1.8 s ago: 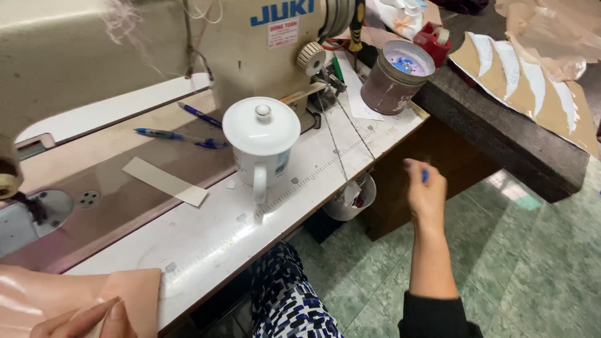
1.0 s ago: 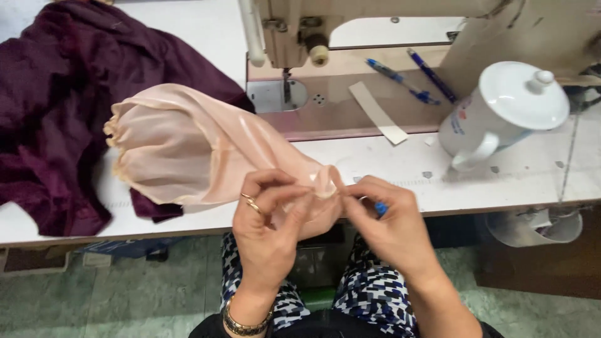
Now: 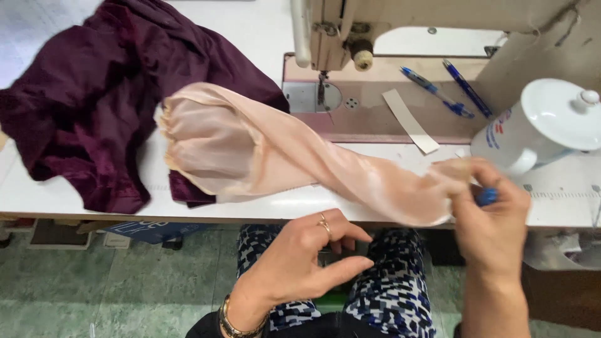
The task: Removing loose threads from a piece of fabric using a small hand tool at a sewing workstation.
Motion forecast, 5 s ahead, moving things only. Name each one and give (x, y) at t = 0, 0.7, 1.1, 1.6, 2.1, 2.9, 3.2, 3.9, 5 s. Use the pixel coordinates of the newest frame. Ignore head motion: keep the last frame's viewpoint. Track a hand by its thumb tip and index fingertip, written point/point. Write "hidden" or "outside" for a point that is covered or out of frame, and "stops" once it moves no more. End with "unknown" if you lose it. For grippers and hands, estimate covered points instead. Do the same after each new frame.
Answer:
peach satin fabric sleeve: (296, 158) (351, 165) (342, 164) (396, 163) (377, 160) (376, 172) (378, 173) (383, 170) (385, 171)
blue-handled seam ripper: (485, 196) (502, 212) (524, 206) (397, 206) (401, 196) (413, 198) (414, 198) hidden hidden
left hand: (368, 264)/(368, 243) (305, 171)/(305, 146) (220, 119)/(216, 121) (339, 194)/(343, 190) (310, 202)/(322, 193) (303, 195)/(317, 201) (305, 196)/(315, 212) (336, 189)/(336, 215) (342, 190)/(349, 206)
right hand: (446, 175)/(439, 169) (473, 203)/(488, 176) (510, 174)/(533, 153) (358, 195)/(354, 168) (368, 184)/(365, 179) (384, 192)/(380, 207) (388, 193)/(385, 209) (410, 197)/(389, 176) (367, 209)/(355, 196)

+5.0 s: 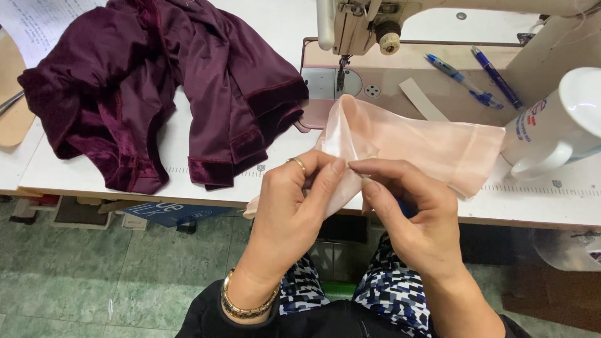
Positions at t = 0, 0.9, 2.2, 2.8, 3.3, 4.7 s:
peach satin fabric sleeve: (387, 141) (388, 140) (384, 132) (380, 130) (377, 132) (371, 135)
blue-handled seam ripper: hidden (370, 181) (385, 183) (394, 179) (421, 164) (418, 167)
left hand: (341, 163)/(348, 180) (339, 175)/(347, 165) (342, 184)/(343, 178) (341, 184)/(341, 179) (350, 184)/(344, 163) (341, 182)/(342, 177)
right hand: (367, 183)/(355, 169) (369, 186)/(363, 172) (348, 193)/(343, 168) (367, 174)/(371, 177) (388, 158)/(394, 168) (387, 162)/(394, 171)

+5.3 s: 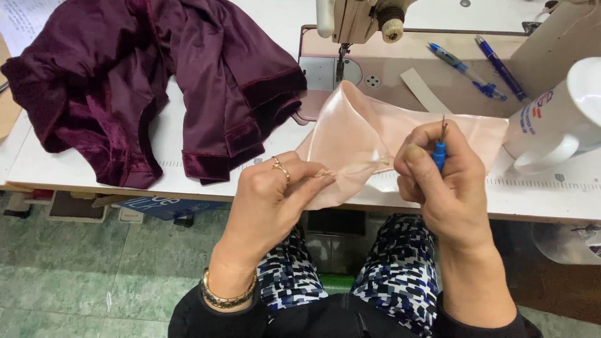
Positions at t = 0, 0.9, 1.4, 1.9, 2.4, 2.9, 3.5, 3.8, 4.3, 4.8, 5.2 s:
blue-handled seam ripper: (439, 153) (462, 140) (426, 161) (433, 139) (424, 142) (435, 141) (348, 180) stops
left hand: (329, 179)/(326, 174) (305, 166)/(305, 164) (293, 165)/(296, 162) (336, 174)/(335, 178) (338, 175)/(340, 176) (340, 178)/(322, 196) (317, 157)/(321, 180) (318, 162)/(328, 176) (317, 165)/(326, 181) (329, 168)/(329, 179) (326, 164)/(331, 177)
right hand: (410, 147)/(417, 158) (436, 135)/(440, 143) (398, 170)/(398, 166) (406, 146)/(414, 163) (395, 142)/(401, 159) (404, 143)/(410, 156) (361, 188)/(339, 177) (355, 188)/(344, 179) (356, 190)/(343, 182) (355, 192)/(341, 176) (353, 192)/(338, 175)

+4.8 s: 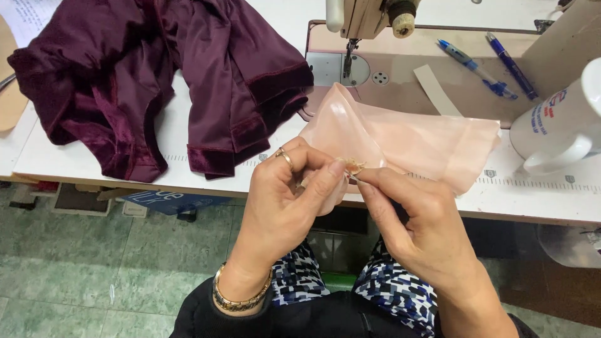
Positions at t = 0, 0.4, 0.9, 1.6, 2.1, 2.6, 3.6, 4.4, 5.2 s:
peach satin fabric sleeve: (383, 139) (383, 140) (383, 138) (383, 139) (382, 140) (381, 141) (364, 145) (379, 152) (401, 132)
blue-handled seam ripper: (355, 178) (355, 177) (355, 178) (357, 181) (357, 181) (359, 181) (422, 165) (506, 162) (446, 160)
left hand: (338, 165)/(337, 176) (335, 161)/(339, 174) (336, 164)/(340, 181) (337, 164)/(339, 175) (337, 165)/(338, 175) (339, 165)/(339, 178) (310, 158)/(308, 174) (273, 137)/(277, 152) (408, 194)/(415, 154)
right hand: (364, 190)/(349, 174) (362, 189)/(347, 172) (363, 186)/(350, 181) (364, 191)/(347, 178) (364, 190)/(345, 176) (365, 189)/(344, 183) (386, 178)/(388, 167) (461, 163)/(482, 190) (410, 156)/(431, 182)

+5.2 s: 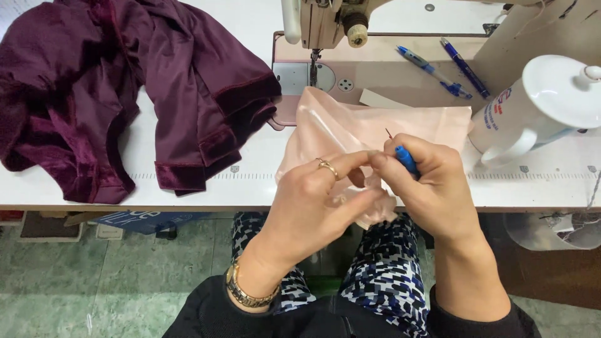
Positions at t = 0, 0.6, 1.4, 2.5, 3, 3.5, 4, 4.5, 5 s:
peach satin fabric sleeve: (362, 133) (346, 145) (332, 151) (292, 152) (318, 144) (316, 146) (312, 143) (322, 150) (325, 147)
blue-handled seam ripper: (405, 158) (481, 143) (421, 139) hidden (384, 183) (394, 180) (415, 144) (418, 141) (391, 155)
left hand: (373, 192)/(376, 154) (291, 147)/(297, 143) (266, 154)/(263, 194) (200, 141)/(206, 151) (306, 178)/(298, 183) (305, 180)/(296, 183) (316, 193)/(303, 198) (306, 188)/(304, 185) (341, 191)/(346, 187)
right hand: (372, 156)/(394, 179) (438, 136)/(453, 144) (386, 131)/(378, 142) unknown

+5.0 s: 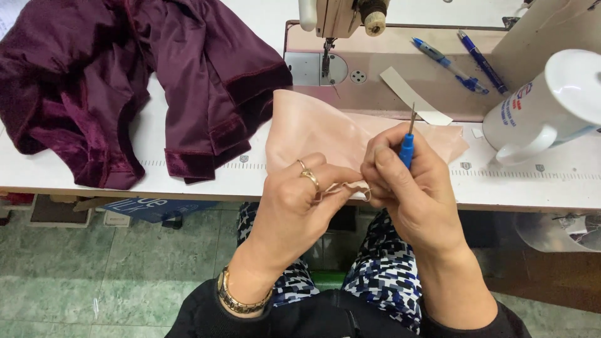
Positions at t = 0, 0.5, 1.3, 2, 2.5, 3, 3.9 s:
peach satin fabric sleeve: (338, 139) (349, 148) (352, 158) (342, 166) (340, 148) (335, 144) (254, 88)
blue-handled seam ripper: (407, 148) (520, 126) (488, 134) (568, 140) (370, 187) (373, 177) (548, 185)
left hand: (353, 184)/(358, 180) (302, 167)/(298, 168) (334, 197)/(335, 168) (270, 151)/(272, 150) (306, 156)/(276, 198) (311, 160)/(282, 203) outside
right hand: (381, 149)/(381, 163) (486, 120)/(487, 139) (458, 129)/(460, 144) (528, 123)/(533, 137) (328, 181)/(325, 167) (329, 172)/(330, 166) (516, 165)/(517, 169)

